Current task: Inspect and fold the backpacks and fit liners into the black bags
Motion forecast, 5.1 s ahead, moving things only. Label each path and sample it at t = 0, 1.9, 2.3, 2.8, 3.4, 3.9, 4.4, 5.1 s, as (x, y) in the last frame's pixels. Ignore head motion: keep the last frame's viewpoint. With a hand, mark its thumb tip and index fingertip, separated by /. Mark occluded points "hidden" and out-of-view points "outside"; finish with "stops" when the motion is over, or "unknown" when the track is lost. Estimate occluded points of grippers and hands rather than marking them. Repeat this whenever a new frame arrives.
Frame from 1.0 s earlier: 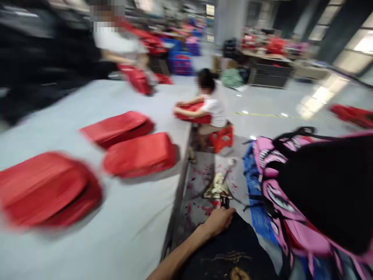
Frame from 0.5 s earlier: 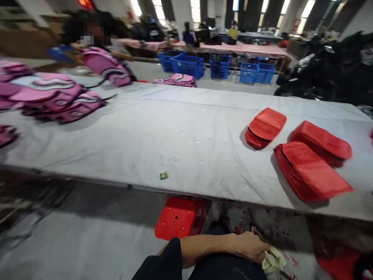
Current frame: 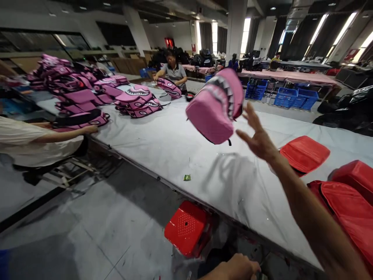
pink backpack with red lining: (345, 219) (355, 216) (354, 254) (357, 253) (338, 227) (313, 230) (326, 233) outside
left hand: outside/(256, 271) (333, 203)/(326, 201) (301, 217)/(307, 218) (318, 231)/(327, 227) (333, 241)/(339, 246) (264, 257)/(275, 270) (300, 241)/(308, 247) outside
right hand: (238, 130)/(247, 104) outside outside outside (369, 230)/outside outside (357, 254)/(372, 250) unknown

